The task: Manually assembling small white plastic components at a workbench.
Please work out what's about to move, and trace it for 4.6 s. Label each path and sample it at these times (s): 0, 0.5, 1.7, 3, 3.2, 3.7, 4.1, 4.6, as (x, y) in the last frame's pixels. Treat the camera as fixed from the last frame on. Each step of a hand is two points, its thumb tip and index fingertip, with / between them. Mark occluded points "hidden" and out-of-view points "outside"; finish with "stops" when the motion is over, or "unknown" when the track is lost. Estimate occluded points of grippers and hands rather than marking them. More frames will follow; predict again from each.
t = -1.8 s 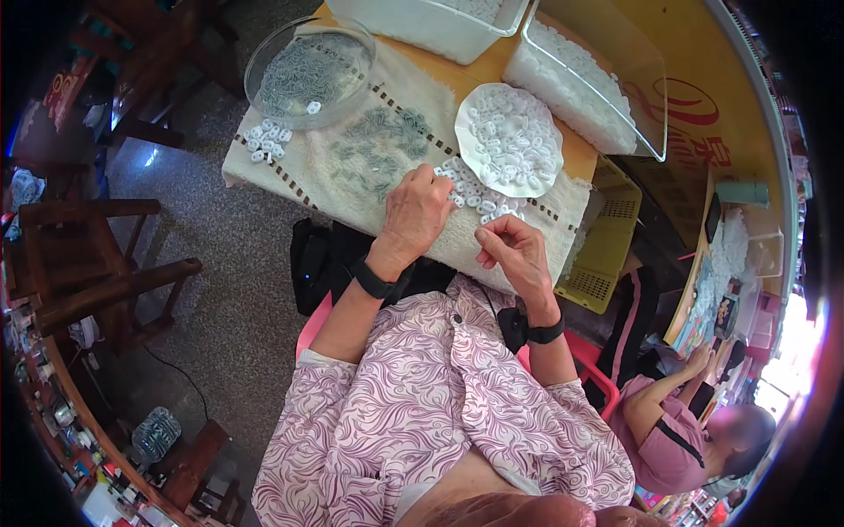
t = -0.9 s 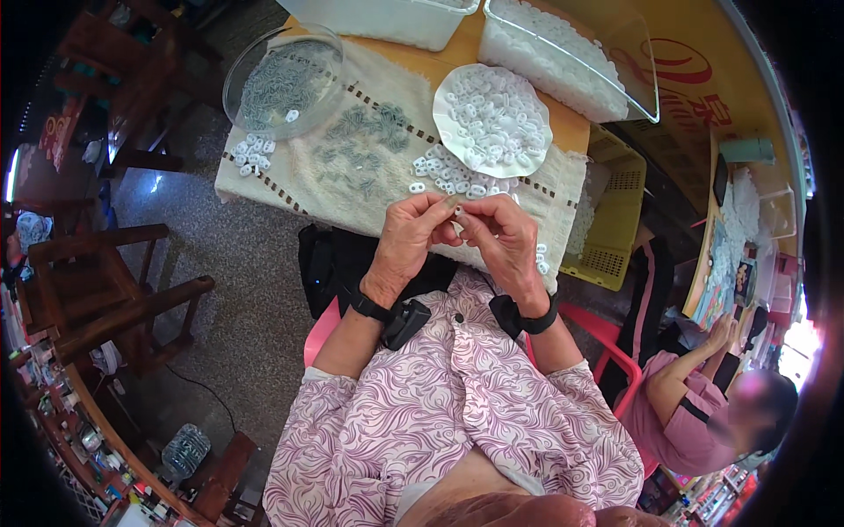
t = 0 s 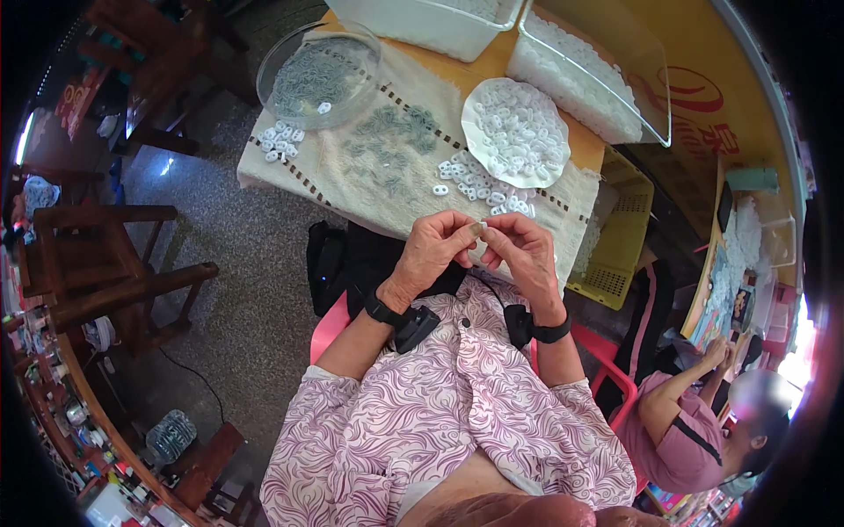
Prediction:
small white plastic piece: (483, 225) (467, 205) stops
tiny metal wire spring: hidden hidden (435, 188) (467, 204) stops
left hand: (475, 228)/(478, 231) (427, 192)/(424, 192) (433, 191)/(428, 187) (458, 206)/(459, 196) (459, 208)/(460, 197) (461, 208)/(463, 200) stops
right hand: (491, 230)/(486, 226) (473, 209)/(471, 210) (480, 207)/(477, 205) stops

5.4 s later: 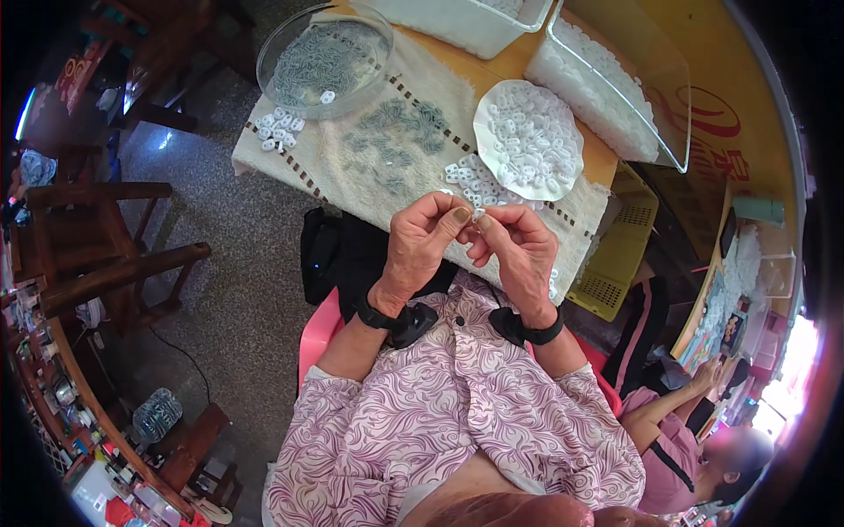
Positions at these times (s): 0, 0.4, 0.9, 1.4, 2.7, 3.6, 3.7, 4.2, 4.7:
small white plastic piece: (477, 213) (478, 213) (478, 210) (477, 208) (494, 206) (504, 218) stops
white two-hole plastic cap: (446, 192) (446, 192) (446, 192) (446, 192) (446, 192) (459, 185) (465, 189) (469, 192) (488, 203)
left hand: (463, 212)/(468, 214) (466, 210)/(464, 216) (468, 208)/(466, 211) (464, 206)/(466, 208) (433, 190)/(439, 191) (457, 196)/(460, 184) (457, 194)/(468, 184) (455, 193)/(475, 183) (477, 210)/(488, 190)
right hand: (487, 222)/(481, 215) (484, 222)/(483, 216) (486, 218)/(484, 213) (485, 216)/(482, 212) (500, 215)/(494, 204) (509, 225)/(504, 218) stops

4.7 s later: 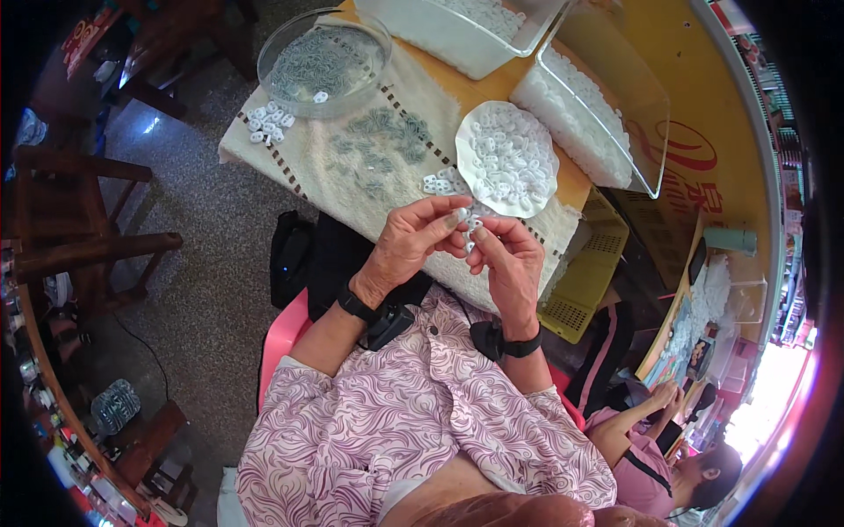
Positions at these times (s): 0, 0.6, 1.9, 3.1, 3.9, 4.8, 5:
small white plastic piece: (473, 224) (470, 222) (465, 227) (462, 232) (457, 239) (452, 249) (456, 243)
white two-hole plastic cap: (463, 213) (455, 217) (458, 225) (457, 231) (454, 239) (450, 248) (455, 242)
left hand: (451, 219)/(464, 202) (452, 229)/(461, 207) (456, 237)/(462, 213) (455, 244)/(464, 222) (450, 246)/(462, 227) (449, 255)/(458, 242) (454, 254)/(463, 237)
right hand: (483, 232)/(479, 225) (478, 229)/(475, 222) (472, 234)/(470, 226) (473, 236)/(467, 230) (466, 241)/(464, 238) (458, 247)/(460, 252) (463, 241)/(464, 245)

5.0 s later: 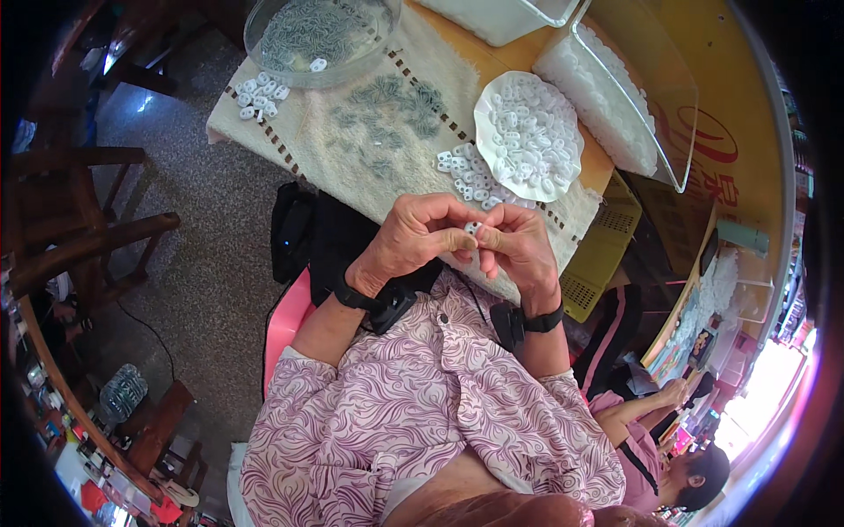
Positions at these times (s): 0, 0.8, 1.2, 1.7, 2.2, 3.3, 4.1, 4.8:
small white plastic piece: (473, 229) (458, 147) outside hidden hidden hidden hidden hidden
white two-hole plastic cap: (472, 228) (459, 146) outside hidden hidden hidden hidden hidden
left hand: (471, 242)/(481, 224) (464, 156)/(467, 135) outside (389, 126)/(387, 121) (386, 147)/(381, 143) (416, 194)/(413, 187) (421, 198)/(418, 193) (451, 224)/(446, 226)
right hand: (481, 227)/(481, 231) (489, 225)/(483, 228) (497, 231)/(491, 232) (497, 219)/(492, 223) (500, 218)/(494, 221) (526, 207)/(519, 208) (511, 212)/(505, 210) (471, 227)/(467, 225)

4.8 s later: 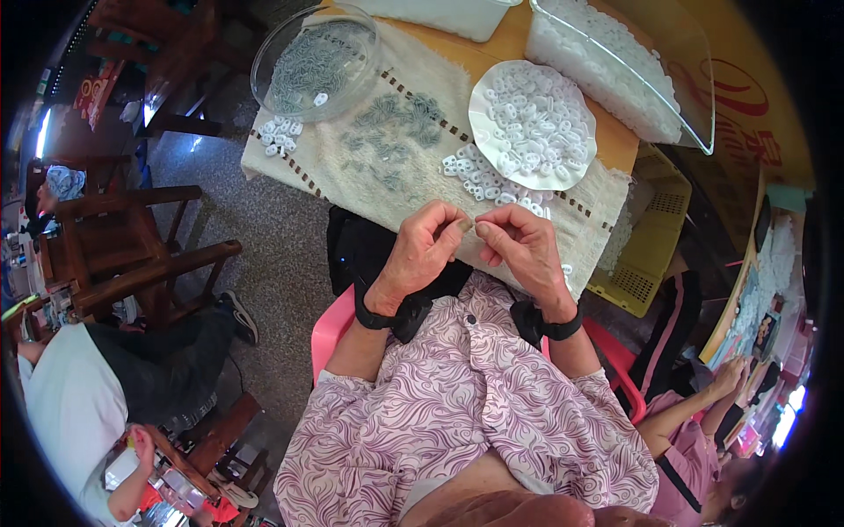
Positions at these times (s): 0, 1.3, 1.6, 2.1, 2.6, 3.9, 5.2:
small white plastic piece: hidden hidden hidden hidden hidden (534, 210) (478, 222)
left hand: (465, 225)/(463, 229) (458, 225)/(453, 224) (437, 196)/(433, 193) (470, 239)/(473, 226) (462, 222)/(458, 220) (460, 217)/(461, 214) (458, 212)/(465, 198)
right hand: (485, 227)/(482, 225) (494, 219)/(492, 221) (481, 233)/(482, 236) (483, 230)/(481, 240) (530, 213)/(522, 219) (542, 214)/(541, 211) (486, 227)/(482, 217)

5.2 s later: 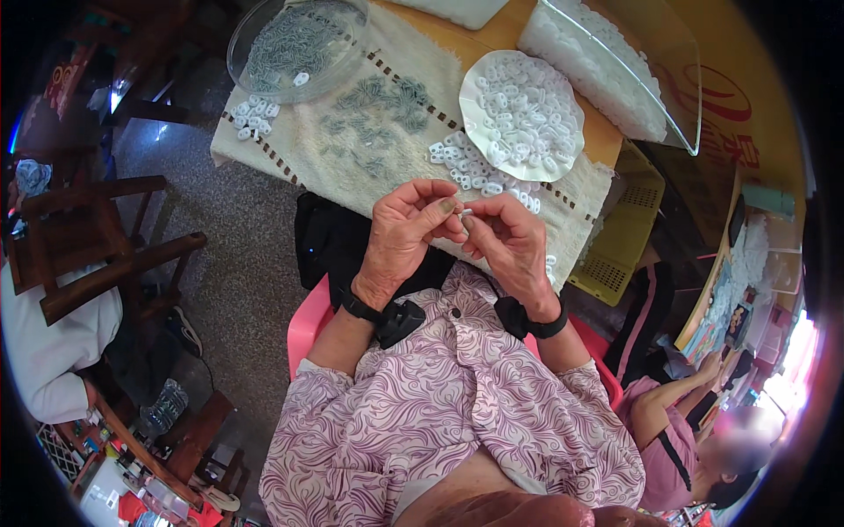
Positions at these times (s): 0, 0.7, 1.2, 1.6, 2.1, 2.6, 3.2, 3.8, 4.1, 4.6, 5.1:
small white plastic piece: (466, 212) (471, 205) (472, 205) (475, 207) (473, 203) (474, 201) (472, 204) (484, 197) (481, 201) (476, 203) hidden
left hand: (446, 202)/(452, 187) (453, 203)/(457, 187) (455, 205)/(454, 192) (461, 206)/(461, 194) (455, 200)/(462, 199) (454, 197)/(462, 198) (460, 198)/(461, 202) (466, 198)/(470, 198) (467, 198)/(468, 198) (465, 195)/(464, 202) (462, 191)/(464, 190)
right hand: (474, 218)/(469, 207) (480, 210)/(472, 202) (481, 211)/(475, 204) (485, 214)/(482, 207) (482, 210)/(478, 203) (482, 208)/(478, 201) (479, 213)/(480, 207) (493, 206)/(489, 192) (490, 208)/(486, 198) (480, 213)/(480, 205) (487, 202)/(481, 192)

